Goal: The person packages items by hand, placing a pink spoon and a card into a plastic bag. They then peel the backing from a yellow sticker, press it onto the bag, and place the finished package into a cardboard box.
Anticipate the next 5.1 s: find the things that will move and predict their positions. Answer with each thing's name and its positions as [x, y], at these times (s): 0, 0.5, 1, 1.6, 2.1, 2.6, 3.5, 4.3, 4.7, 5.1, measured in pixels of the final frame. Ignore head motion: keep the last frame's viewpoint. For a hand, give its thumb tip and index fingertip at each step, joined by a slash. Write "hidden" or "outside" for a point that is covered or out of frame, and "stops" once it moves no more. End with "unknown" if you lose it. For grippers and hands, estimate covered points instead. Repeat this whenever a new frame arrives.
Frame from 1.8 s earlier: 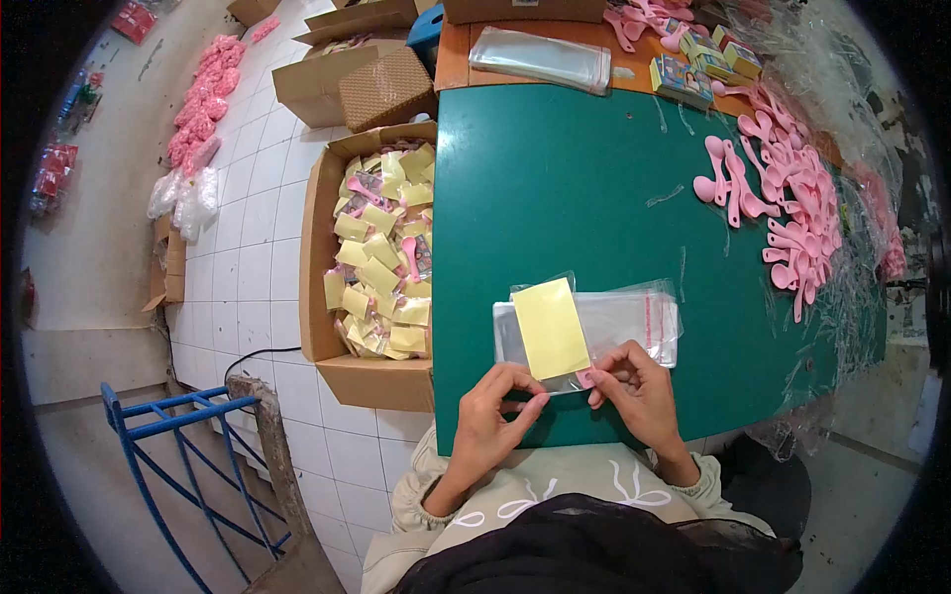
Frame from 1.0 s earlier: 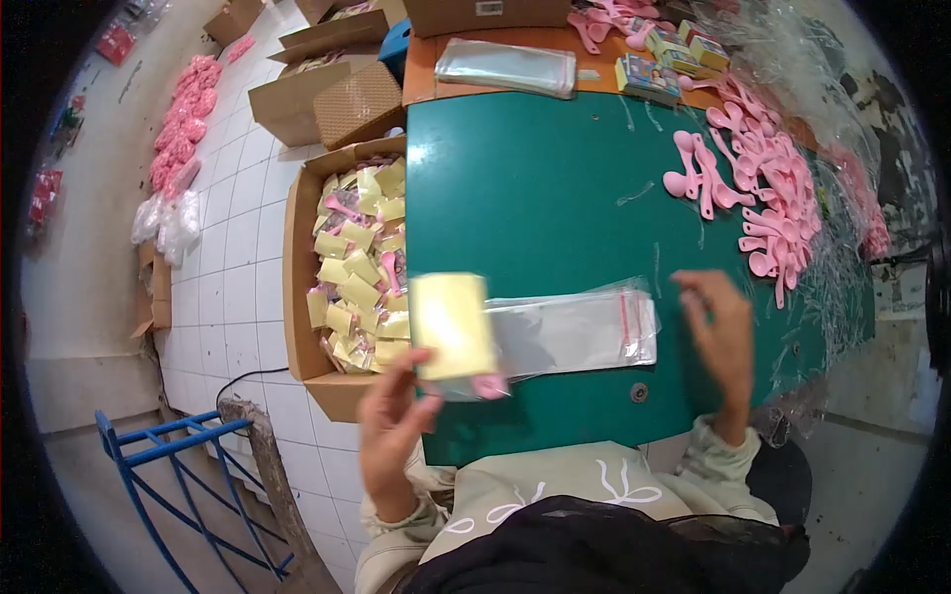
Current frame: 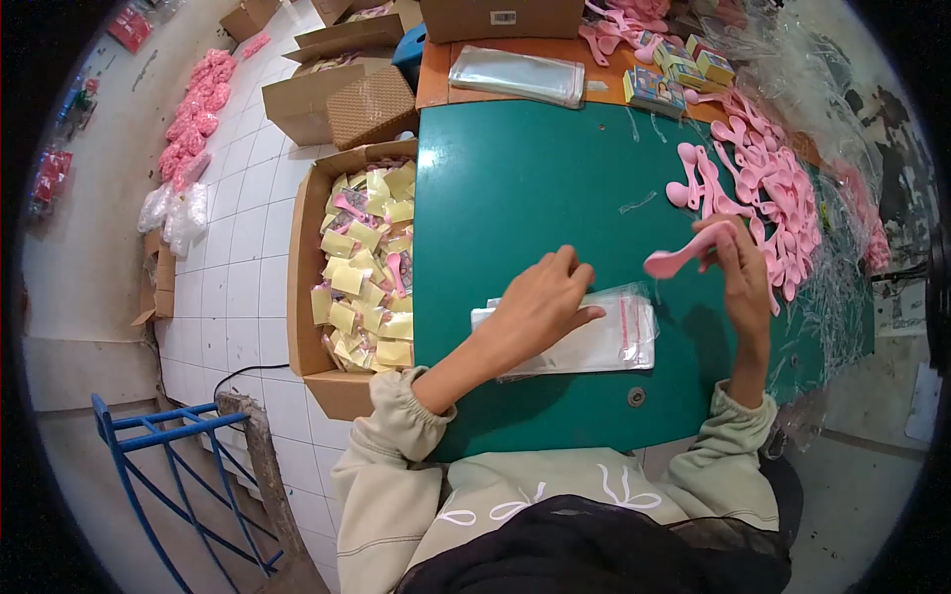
pink plastic spoon: [689, 251] [661, 307] [656, 281] [664, 284] [659, 277] [648, 257] [612, 248] [543, 264] [532, 274] [528, 296]
clear plastic bag: [572, 330] [578, 315] [575, 315] [577, 300] [572, 300] [579, 280] [599, 244] [568, 219] [563, 225] [567, 263]
picture card with yellow back: hidden hidden hidden hidden hidden hidden hidden hidden [630, 120] [655, 200]
left hand: [593, 304]/[585, 284] [594, 289]/[589, 277] [589, 301]/[588, 290] [587, 295]/[587, 262] [578, 279]/[584, 250] [585, 262]/[594, 235] [583, 239]/[602, 245] [534, 199]/[572, 209] [538, 207]/[566, 217] [549, 230]/[570, 246]
right hand: [716, 232]/[701, 219] [690, 280]/[690, 266] [693, 267]/[698, 252] [712, 274]/[733, 261] [704, 259]/[724, 248] [688, 240]/[711, 220] [655, 209]/[660, 200] [676, 83]/[691, 85] [667, 101]/[674, 100] [690, 190]/[700, 183]

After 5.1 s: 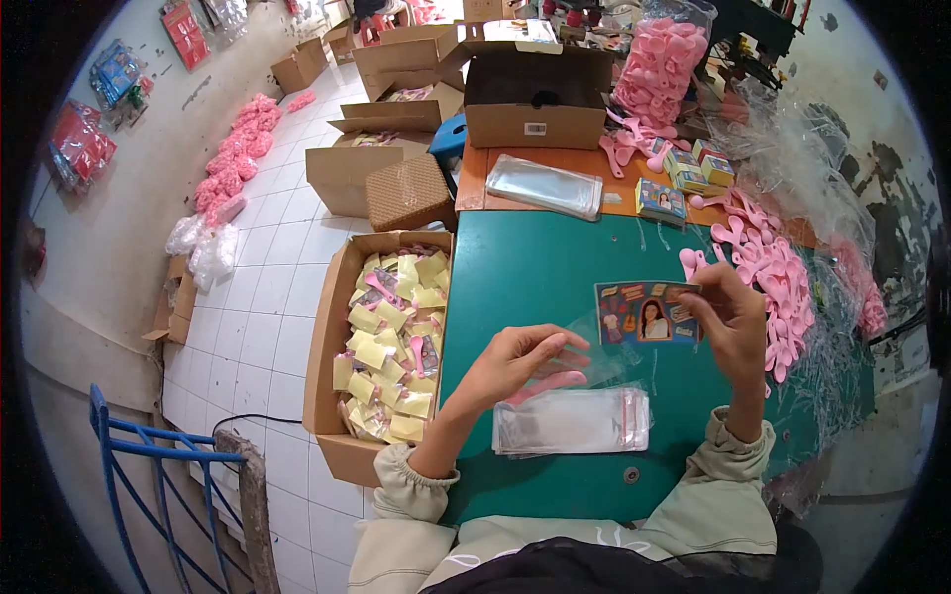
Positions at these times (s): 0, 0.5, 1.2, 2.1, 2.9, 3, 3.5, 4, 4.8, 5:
pink plastic spoon: [544, 386] [555, 408] [556, 384] [552, 344] [554, 358] hidden hidden hidden [568, 361] [566, 360]
clear plastic bag: [576, 361] [577, 387] [571, 365] [542, 332] [543, 337] [544, 338] [545, 336] [547, 348] stops
picture card with yellow back: [648, 312] [595, 381] [559, 361] [543, 306] [545, 318] [545, 318] [545, 321] stops
left hand: [564, 335]/[580, 347] [588, 367]/[598, 358] [533, 377]/[527, 320] [528, 378]/[518, 338] [518, 378]/[515, 344] [517, 383]/[517, 346] [514, 393]/[519, 346] [531, 394]/[521, 344] [545, 382]/[556, 367] [542, 385]/[555, 364]
right hand: [675, 303]/[684, 296] [612, 371]/[623, 353] [601, 361]/[613, 353] [563, 390]/[558, 365] [558, 406]/[558, 394] [554, 403]/[555, 389] [538, 401]/[543, 388] [541, 422]/[544, 412] [649, 331]/[646, 288] [576, 378]/[577, 358]

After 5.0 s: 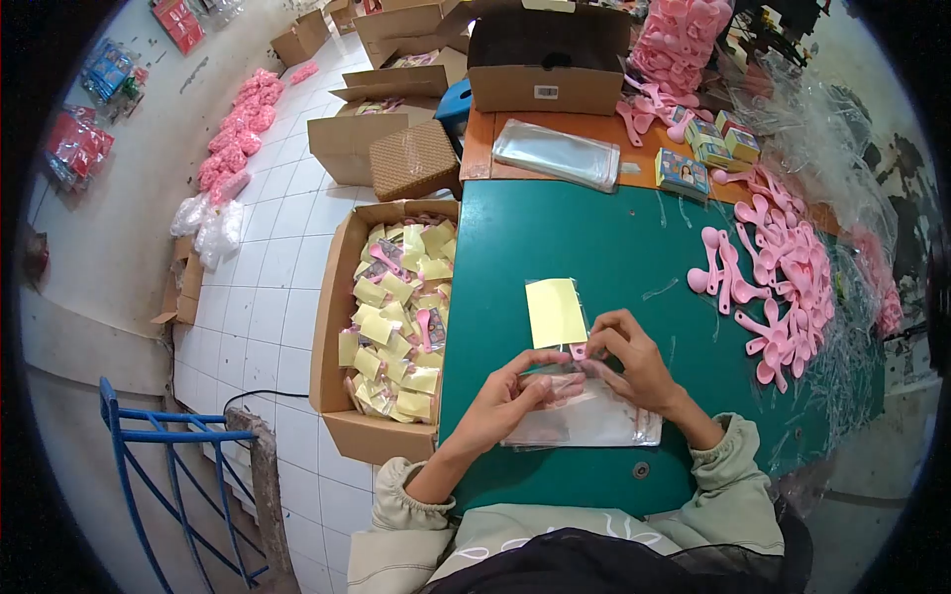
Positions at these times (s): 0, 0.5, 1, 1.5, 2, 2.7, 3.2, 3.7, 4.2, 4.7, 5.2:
pink plastic spoon: hidden hidden hidden hidden hidden [658, 269] [646, 304] [620, 339] [568, 358] [549, 366] [542, 374]
clear plastic bag: hidden hidden hidden hidden [586, 381] [592, 338] [596, 341] [609, 340] [593, 325] [577, 330] [562, 348]
picture card with yellow back: hidden hidden hidden hidden hidden hidden hidden hidden hidden [687, 171] [638, 307]
left hand: [550, 379]/[565, 355] [544, 373]/[541, 365] [545, 355]/[532, 343] [531, 363]/[526, 327] [477, 329]/[467, 292] [588, 327]/[586, 329] [592, 331]/[586, 327] [599, 324]/[610, 321] [572, 304]/[600, 311] [557, 313]/[584, 310] [567, 321]/[586, 329]
right hand: [588, 369]/[589, 348] [593, 357]/[596, 349] [595, 333]/[597, 330] [606, 338]/[601, 314] [712, 276]/[722, 273] [695, 282]/[689, 273] [693, 282]/[685, 268] [649, 311]/[654, 294] [681, 169]/[665, 183] [711, 169]/[717, 168] [689, 290]/[682, 268]

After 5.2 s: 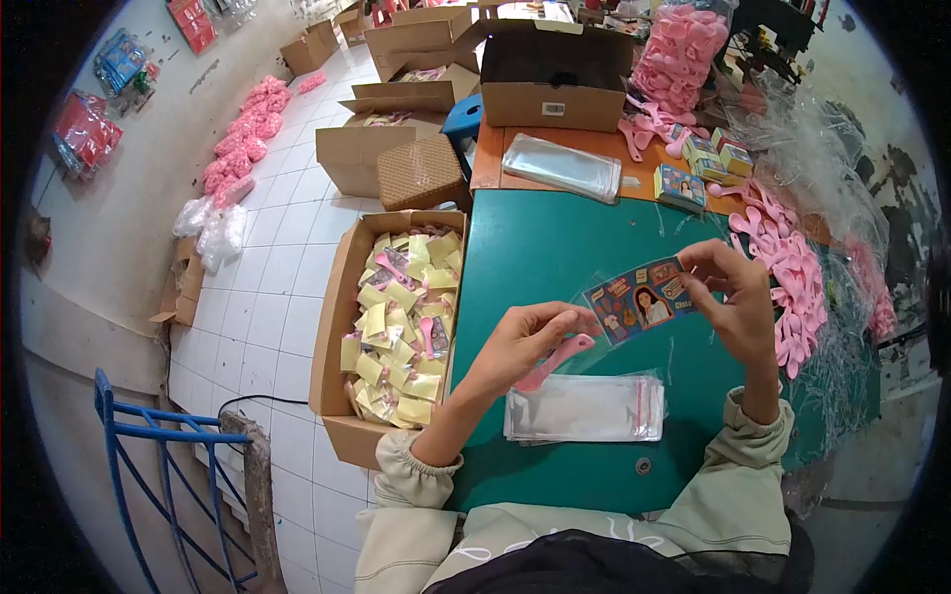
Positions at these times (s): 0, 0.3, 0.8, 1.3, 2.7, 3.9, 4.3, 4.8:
pink plastic spoon: [553, 362] [556, 382] [572, 408] [595, 403] [578, 410] [557, 404] stops
clear plastic bag: [572, 336] [582, 364] [585, 393] [606, 391] [557, 388] [532, 388] [534, 390] [537, 395]
picture card with yellow back: [640, 298] [620, 354] [594, 385] [592, 386] [560, 370] [531, 367] stops
left hand: [576, 312]/[593, 322] [587, 348]/[597, 351] [565, 390]/[565, 347] [552, 408]/[562, 351] [535, 440]/[525, 391] [520, 447]/[515, 403] [531, 441]/[516, 395] [531, 446]/[537, 413]
right hand: [686, 282]/[680, 262] [647, 336]/[652, 320] [616, 380]/[624, 365] [625, 384]/[633, 381] [554, 464]/[557, 453] [550, 470]/[551, 457] [550, 477]/[545, 461] [799, 240]/[796, 234]

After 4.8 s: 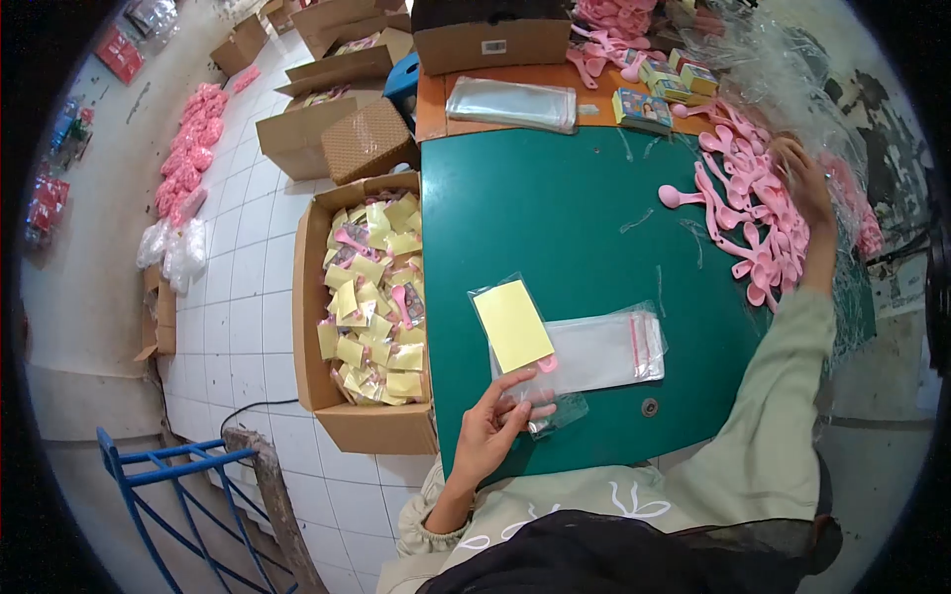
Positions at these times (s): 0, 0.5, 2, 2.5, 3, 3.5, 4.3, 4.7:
picture card with yellow back: [513, 325] [517, 331] [512, 331] [350, 307] hidden hidden hidden hidden
pink plastic spoon: [682, 198] [682, 198] [682, 198] [680, 191] [675, 171] [660, 261] [643, 291] [638, 233]
clear plastic bag: hidden hidden hidden hidden [581, 348] [582, 340] [580, 320] [583, 305]
left hand: [527, 407]/[526, 370] [520, 410]/[528, 379] [517, 394]/[505, 363] [359, 324]/[332, 306] [606, 316]/[602, 295] [601, 295]/[603, 277] [591, 293]/[586, 279] [587, 274]/[580, 261]
right hand: [781, 154]/[776, 149] [563, 394]/[554, 364] [565, 358]/[550, 337] [702, 191]/[692, 184] [710, 182]/[691, 164] [676, 225]/[676, 217] [648, 257]/[651, 251] [670, 196]/[681, 186]

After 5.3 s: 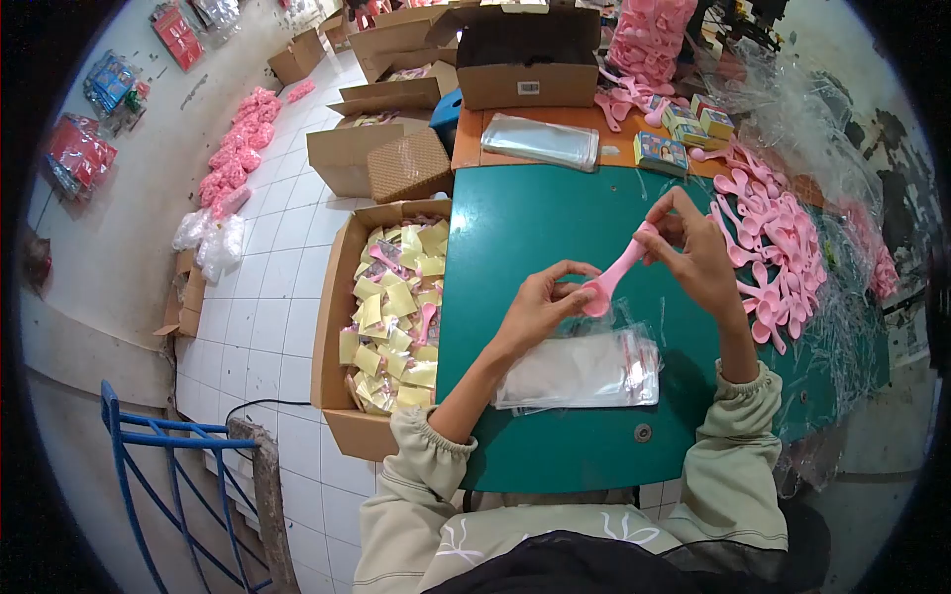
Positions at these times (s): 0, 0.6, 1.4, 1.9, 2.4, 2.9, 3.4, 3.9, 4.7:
pink plastic spoon: [618, 270] [635, 255] [609, 267] [532, 298] [525, 321] [536, 338] [578, 355] [583, 294] [555, 341]
clear plastic bag: [587, 312] [594, 315] [602, 281] [559, 260] [556, 280] [566, 316] [590, 339] [596, 278] [545, 331]
picture card with yellow back: hidden hidden hidden hidden [667, 145] [626, 287] [607, 328] [587, 267] [541, 304]
left hand: [593, 292]/[595, 274] [596, 304]/[596, 275] [586, 262]/[607, 283] [527, 238]/[559, 243] [534, 260]/[563, 269] [562, 287]/[578, 295] [587, 333]/[590, 293] [548, 307]/[545, 252] [524, 378]/[513, 335]
right hand: [639, 232]/[653, 226] [658, 222]/[671, 214] [633, 226]/[650, 221] [674, 143]/[690, 148] [687, 139]/[696, 147] [649, 281]/[655, 263] [624, 321]/[626, 308] [630, 274]/[633, 270] [568, 393]/[562, 366]

